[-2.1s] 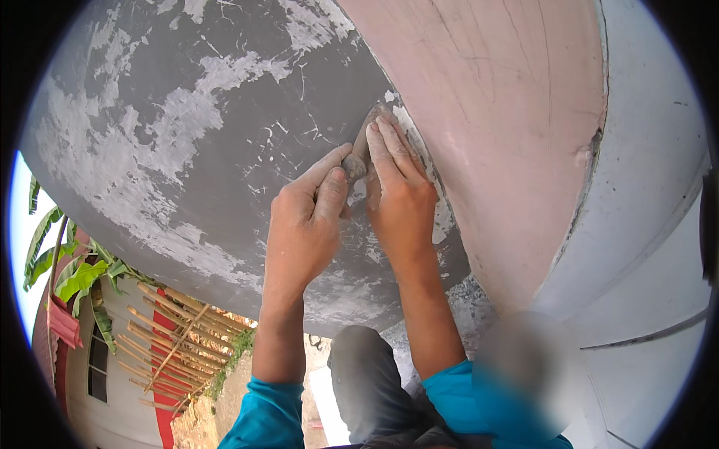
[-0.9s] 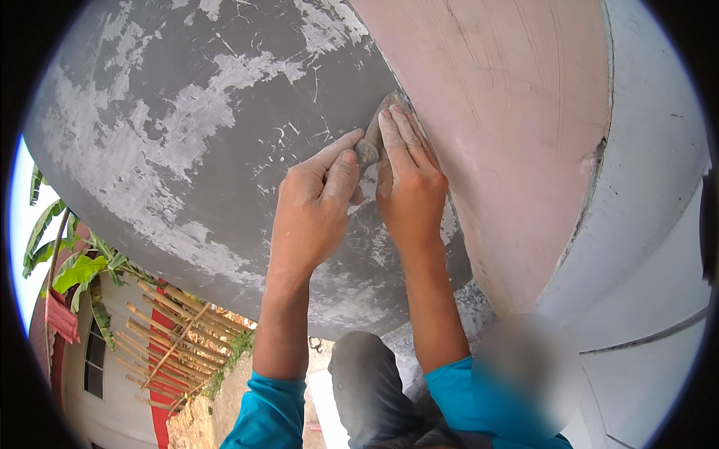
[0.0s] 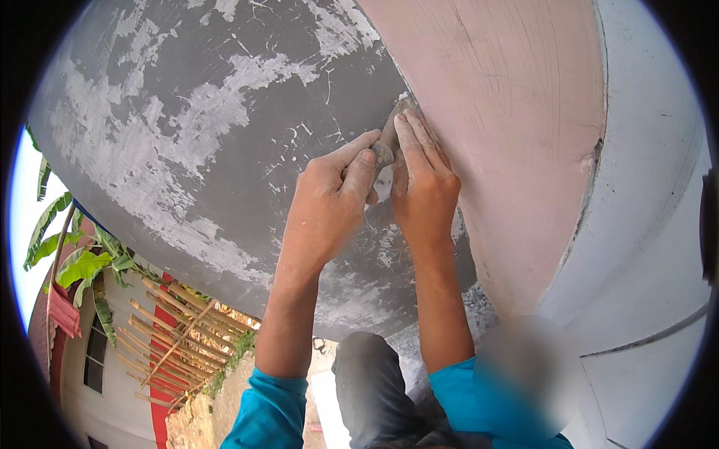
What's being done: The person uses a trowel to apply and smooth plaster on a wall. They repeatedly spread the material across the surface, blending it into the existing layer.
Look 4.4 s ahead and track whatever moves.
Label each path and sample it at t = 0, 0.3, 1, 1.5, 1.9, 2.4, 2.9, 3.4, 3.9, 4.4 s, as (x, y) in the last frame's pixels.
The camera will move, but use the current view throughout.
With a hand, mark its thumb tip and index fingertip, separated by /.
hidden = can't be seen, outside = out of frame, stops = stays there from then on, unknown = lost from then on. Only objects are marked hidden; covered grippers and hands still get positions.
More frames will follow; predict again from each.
small metal scraper trowel: (383, 149) (380, 145) (368, 132) (361, 143) (371, 136) (378, 151) (372, 140) (367, 119) (354, 119) (346, 117)
left hand: (363, 159)/(369, 145) (363, 152)/(365, 134) (349, 138)/(361, 114) (347, 147)/(354, 127) (357, 140)/(364, 113) (368, 156)/(372, 136) (359, 147)/(369, 125) (351, 131)/(361, 112) (344, 123)/(355, 104) (340, 122)/(350, 100)
right hand: (401, 154)/(403, 117) (394, 150)/(395, 116) (362, 152)/(379, 107) (366, 153)/(367, 112) (371, 151)/(375, 111) (381, 157)/(389, 118) (379, 155)/(380, 114) (367, 139)/(371, 95) (361, 135)/(363, 91) (355, 132)/(351, 87)

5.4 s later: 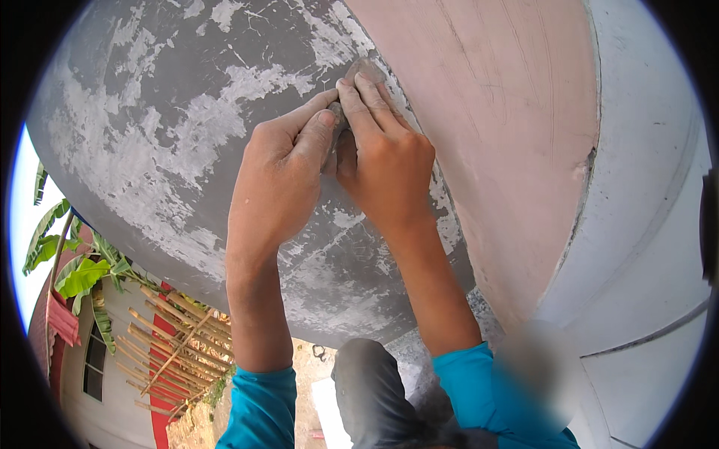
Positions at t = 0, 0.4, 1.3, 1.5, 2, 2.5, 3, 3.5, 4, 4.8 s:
small metal scraper trowel: (336, 113) (348, 107) (454, 115) (431, 68) (433, 77) (455, 127) (470, 255) (429, 292) (448, 269) (449, 269)
left hand: (328, 113)/(340, 94) (336, 115)/(344, 100) (477, 250)/(453, 179) (446, 213)/(406, 142) (409, 198)/(400, 155) (387, 193)/(388, 164) (366, 190)/(372, 164) (421, 259)/(444, 241) (409, 285)/(426, 255) (414, 279)/(433, 250)
right hand: (354, 126)/(348, 78) (360, 125)/(355, 82) (449, 143)/(459, 101) (443, 99)/(431, 44) (451, 114)/(427, 65) (474, 165)/(460, 120) (460, 252)/(473, 226) (421, 295)/(437, 274) (442, 272)/(451, 256) (446, 273)/(457, 255)

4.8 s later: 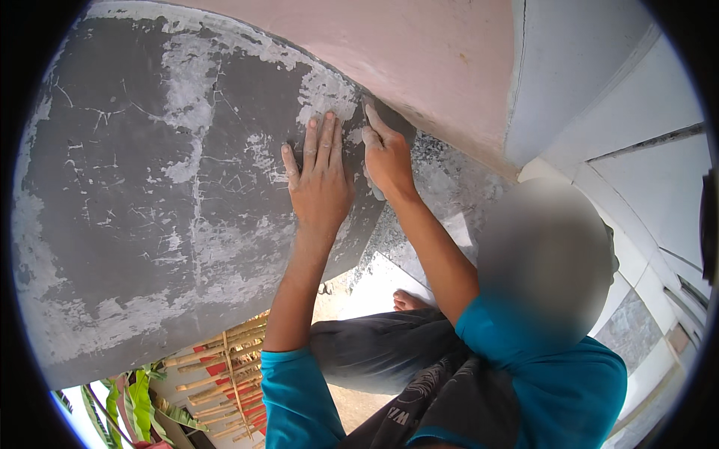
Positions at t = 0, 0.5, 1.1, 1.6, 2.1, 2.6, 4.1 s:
right hand: (369, 136)/(370, 110) (372, 134)/(374, 111) (374, 122)/(377, 90) (370, 129)/(370, 104) (370, 127)/(369, 103) (371, 127)/(369, 98) (361, 137)/(362, 111)

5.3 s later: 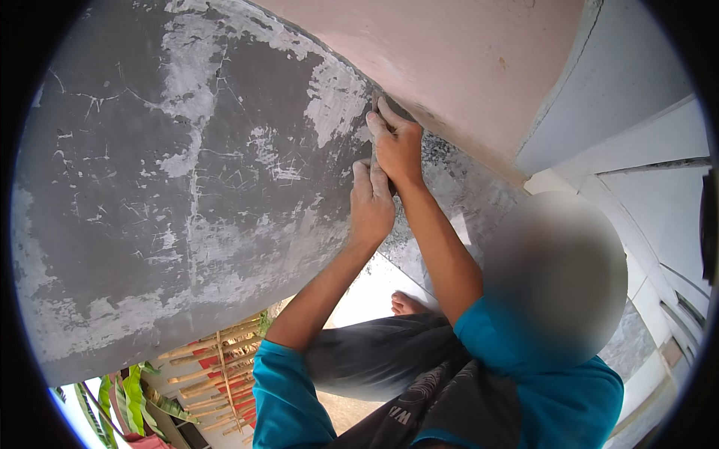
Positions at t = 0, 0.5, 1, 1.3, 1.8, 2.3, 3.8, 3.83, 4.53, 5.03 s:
right hand: (373, 117)/(379, 98) (373, 117)/(380, 96) (372, 119)/(380, 101) (372, 116)/(380, 97) (370, 119)/(376, 100) (366, 120)/(374, 102) (366, 119)/(372, 101) (366, 120)/(373, 101) (366, 112)/(375, 94) (355, 118)/(363, 93)

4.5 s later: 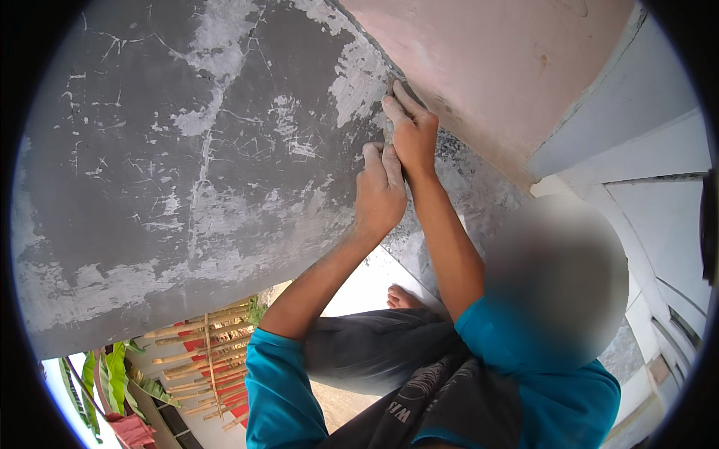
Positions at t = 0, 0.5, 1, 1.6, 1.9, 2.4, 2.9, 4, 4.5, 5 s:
small metal scraper trowel: (389, 127) (383, 122) (390, 129) (401, 147) (375, 129) (380, 121) (389, 145) (404, 149) (412, 140) (412, 141)
left hand: (387, 149)/(389, 156) (384, 154)/(384, 154) (395, 158)/(392, 156) (401, 169)/(398, 167) (371, 158)/(379, 155) (374, 140)/(376, 144) (387, 162)/(384, 167) (400, 162)/(401, 161) (406, 157)/(407, 152) (406, 158)/(407, 159)
right hand: (386, 98)/(395, 83) (374, 104)/(384, 80) (383, 114)/(398, 90) (394, 120)/(406, 101) (367, 127)/(380, 97) (378, 110)/(392, 87) (388, 138)/(399, 113) (402, 129)/(403, 112) (406, 121)/(407, 105) (411, 130)/(410, 113)

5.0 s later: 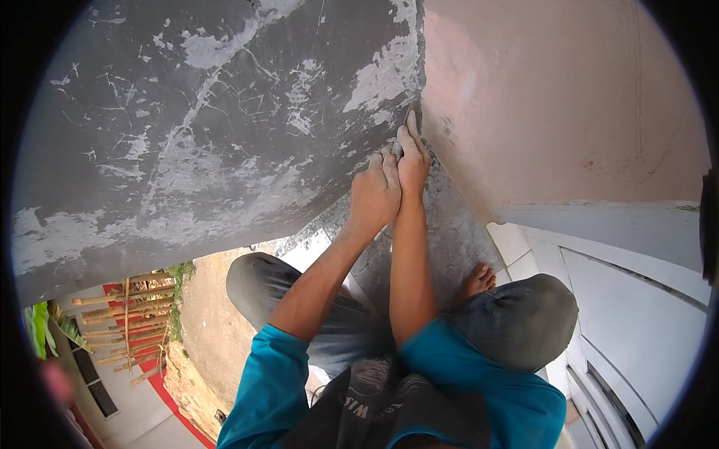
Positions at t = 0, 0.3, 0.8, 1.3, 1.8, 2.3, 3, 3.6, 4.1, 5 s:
small metal scraper trowel: (398, 146) (402, 141) (395, 150) (402, 147) (405, 141) (402, 135) (394, 147) (387, 150) (389, 145) (376, 154)
left hand: (389, 161)/(387, 161) (392, 158)/(390, 153) (390, 160)/(388, 159) (394, 157)/(394, 158) (396, 154)/(396, 155) (391, 152)/(392, 152) (385, 159)/(386, 159) (379, 164)/(380, 162) (378, 164)/(379, 164) (368, 167)/(372, 167)
right hand: (402, 135)/(405, 117) (406, 129)/(408, 112) (407, 118)/(409, 102) (408, 126)/(410, 110) (408, 125)/(412, 108) (408, 122)/(414, 104) (398, 129)/(407, 106) (394, 129)/(399, 110) (393, 131)/(399, 111) (385, 136)/(393, 115)

